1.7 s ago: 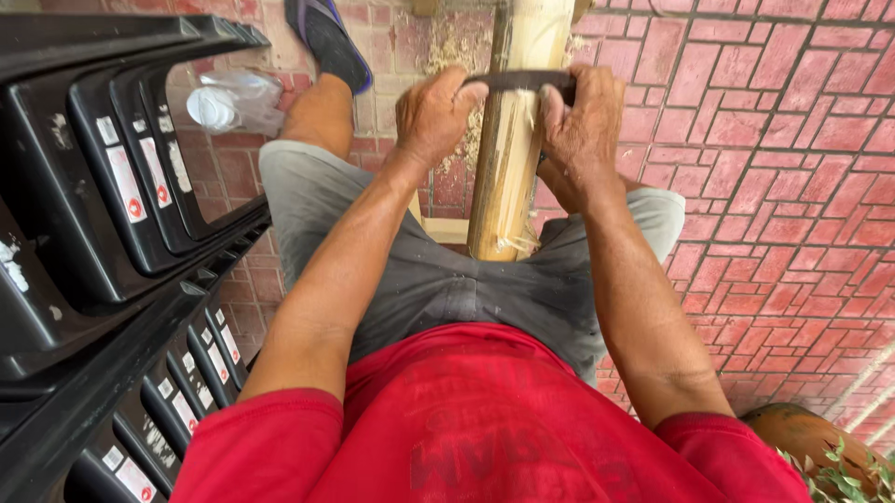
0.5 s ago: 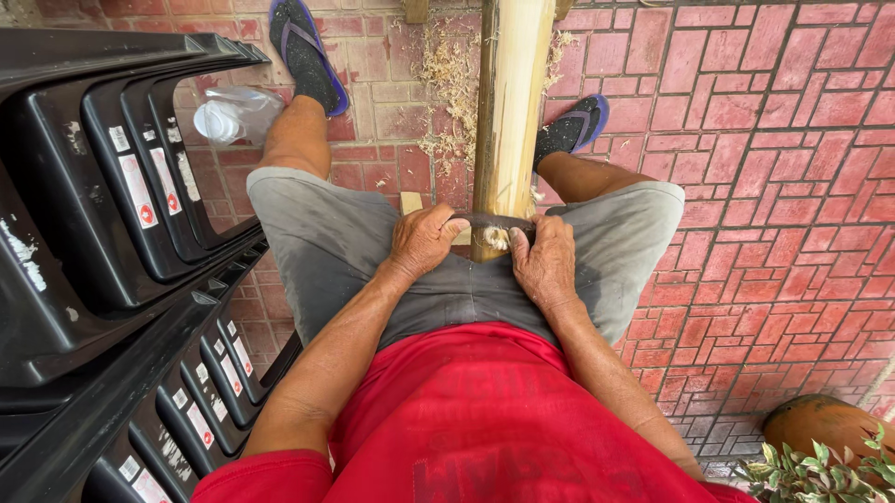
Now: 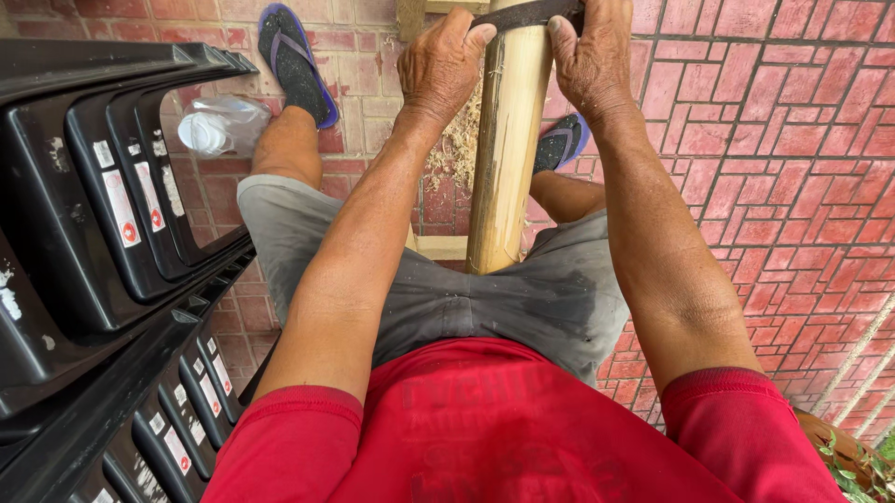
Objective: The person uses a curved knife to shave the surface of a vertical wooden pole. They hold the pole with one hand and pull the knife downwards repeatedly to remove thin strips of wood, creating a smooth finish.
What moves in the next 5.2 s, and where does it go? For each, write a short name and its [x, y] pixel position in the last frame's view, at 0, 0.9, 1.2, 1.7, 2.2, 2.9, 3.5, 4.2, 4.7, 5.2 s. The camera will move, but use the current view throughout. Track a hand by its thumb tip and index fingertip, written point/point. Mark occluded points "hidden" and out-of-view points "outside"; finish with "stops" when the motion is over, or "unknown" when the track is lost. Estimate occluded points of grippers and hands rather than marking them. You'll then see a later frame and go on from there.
curved dark metal knife: [520, 14] [516, 21] [505, 192] [519, 35] [525, 94] [499, 231] [529, 47] [512, 164] [505, 156] [513, 159]
left hand: [492, 25]/[465, 33] [490, 35]/[466, 48] [482, 193]/[458, 204] [497, 49]/[480, 53] [499, 100]/[479, 107] [474, 237]/[457, 236] [502, 53]/[492, 48] [487, 169]/[469, 173] [484, 167]/[465, 178] [487, 170]/[467, 180]
right hand: [561, 19]/outside [556, 28]/[573, 4] [532, 188]/[544, 173] [566, 49]/[581, 26] [561, 98]/[581, 78] [527, 242]/[542, 226] unknown

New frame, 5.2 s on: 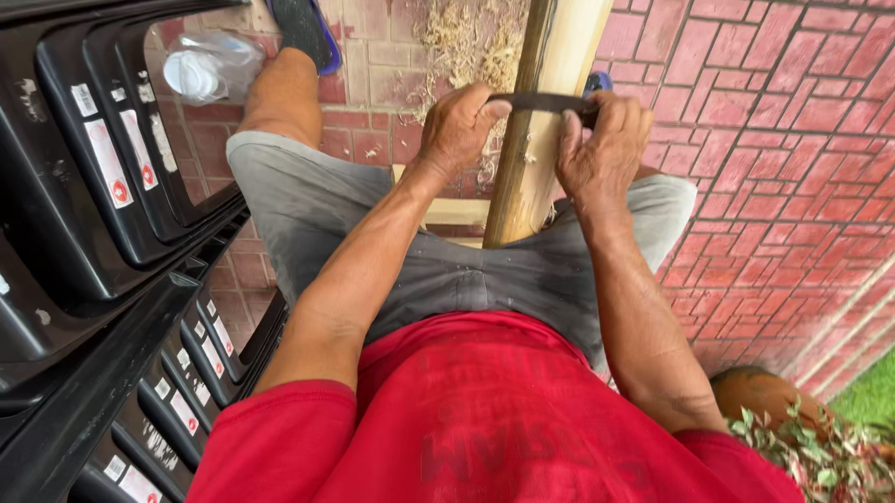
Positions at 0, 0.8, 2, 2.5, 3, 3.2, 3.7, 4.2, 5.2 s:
curved dark metal knife: [534, 101] [498, 194] [541, 13] [492, 202] outside [523, 139] [521, 127] [519, 115] outside
left hand: [504, 111]/[480, 123] [477, 184]/[458, 183] [505, 30]/[488, 34] [469, 195]/[452, 192] outside/[495, 8] [484, 141]/[464, 148] outside [485, 121]/[465, 129] outside
right hand: [565, 120]/[588, 104] [529, 204]/[553, 186] [586, 35]/[610, 7] [525, 210]/[546, 194] [600, 5]/outside [556, 144]/[579, 123] outside [554, 119]/[580, 94] unknown

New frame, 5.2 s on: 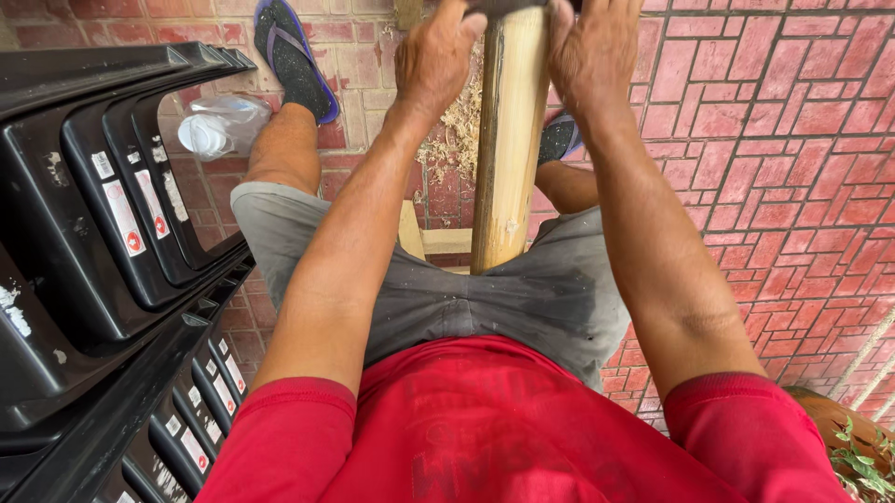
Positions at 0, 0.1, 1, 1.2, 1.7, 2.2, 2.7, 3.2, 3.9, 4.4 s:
curved dark metal knife: [509, 3] outside outside outside outside [450, 148] [376, 100] [404, 83] [393, 81] [407, 73]
pale bamboo pole: [510, 129] [510, 129] [510, 129] [510, 129] [510, 129] [510, 129] [510, 129] [510, 129] [524, 60] [520, 14]
left hand: [478, 12]/[465, 28] outside outside/[478, 21] outside/[480, 0] outside [419, 171]/[417, 188] [368, 158]/[379, 178] [394, 142]/[394, 161] [393, 137]/[399, 154] [408, 128]/[410, 145]

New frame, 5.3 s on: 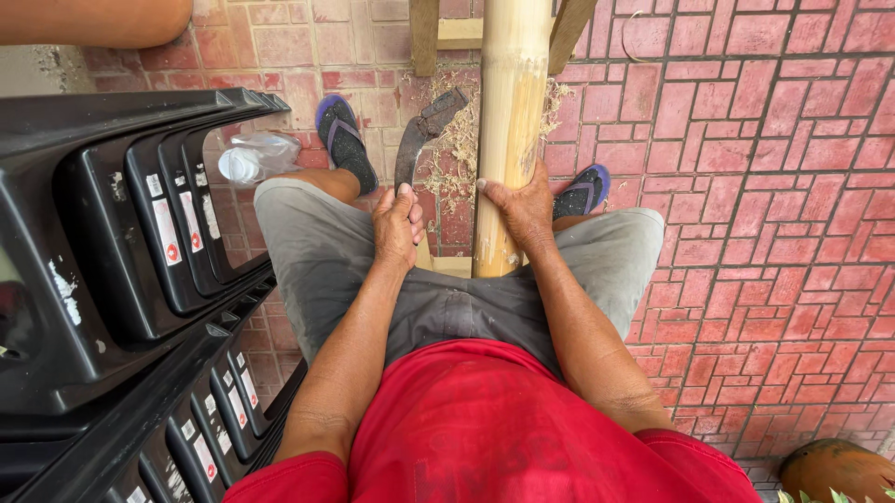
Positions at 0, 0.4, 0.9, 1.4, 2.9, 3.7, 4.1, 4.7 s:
curved dark metal knife: [411, 142] [464, 114] [514, 80] [523, 35] [521, 60] [524, 64] [532, 25] [518, 71]
pale bamboo pole: [509, 131] [514, 111] stops
left hand: [405, 185]/[411, 200] [442, 153]/[446, 168] [493, 82]/[472, 89] [506, 51]/[482, 62] [501, 46]/[483, 62] [509, 45]/[488, 55] [505, 58]/[484, 69] [490, 83]/[472, 85]
right hand: [482, 185]/[518, 159] [508, 168]/[570, 132] [546, 76]/[556, 54] [548, 59]/[556, 46] [557, 33]/[570, 17] [564, 38]/[574, 25] [563, 42]/[575, 25] [547, 78]/[561, 53]

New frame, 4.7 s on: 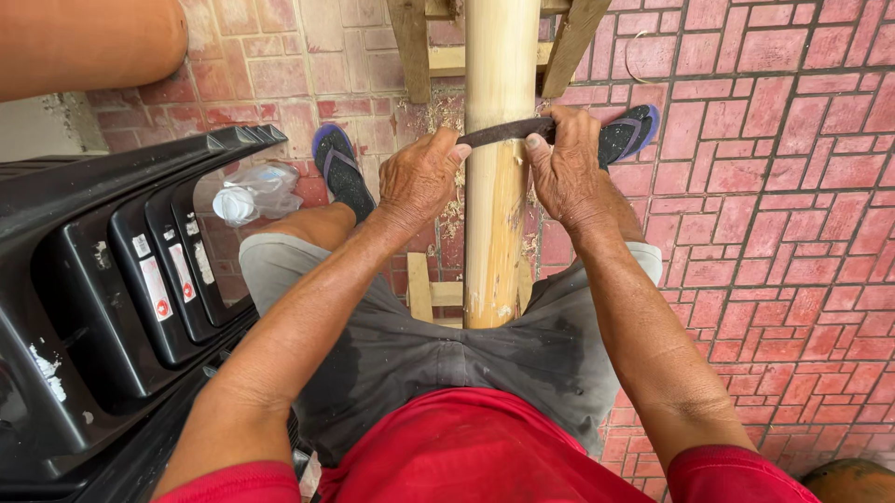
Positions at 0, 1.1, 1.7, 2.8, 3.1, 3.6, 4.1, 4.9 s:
curved dark metal knife: [498, 133] [496, 99] [493, 81] [499, 131] [495, 124] [493, 160] [501, 119] [511, 117]
left hand: [467, 150]/[449, 148] [464, 123]/[445, 139] [459, 129]/[447, 141] [474, 131]/[456, 141] [471, 137]/[451, 146] [469, 163]/[452, 173] [475, 135]/[457, 143] [484, 136]/[467, 147]
right hand: [531, 139]/[545, 111] [534, 97]/[548, 84] [523, 92]/[539, 80] [542, 101]/[557, 77] [537, 107]/[553, 85] [536, 131]/[547, 110] [544, 90]/[551, 72] [549, 87]/[554, 72]

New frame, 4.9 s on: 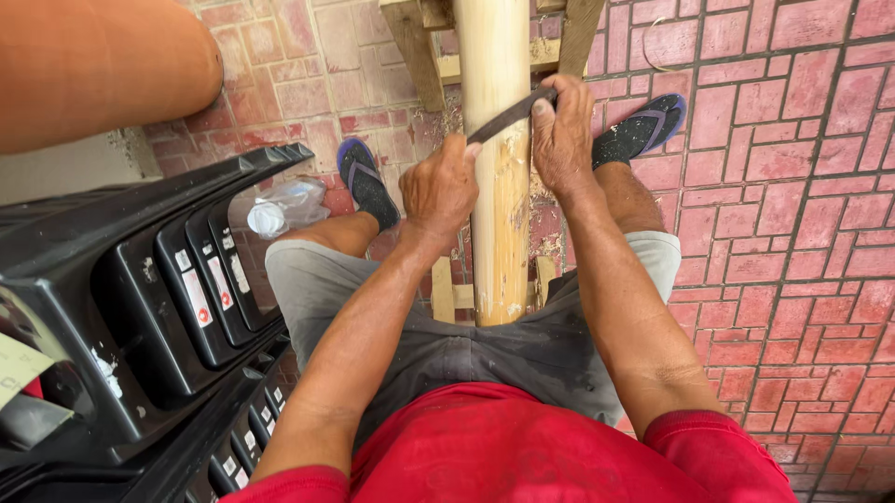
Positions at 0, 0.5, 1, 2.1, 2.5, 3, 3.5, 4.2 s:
curved dark metal knife: [505, 119] [501, 99] [500, 121] [511, 95] [510, 132] [501, 219] [505, 79] [501, 128]
left hand: [478, 140]/[462, 152] [470, 147]/[454, 159] [473, 137]/[459, 140] [478, 145]/[466, 160] [484, 135]/[471, 145] [472, 232]/[459, 236] [474, 120]/[458, 140] [471, 117]/[463, 129]
right hand: [542, 86]/[548, 68] [543, 102]/[553, 82] [539, 88]/[550, 69] [547, 99]/[557, 83] [555, 91]/[560, 67] [537, 210]/[551, 189] [539, 97]/[559, 79] [540, 90]/[561, 74]

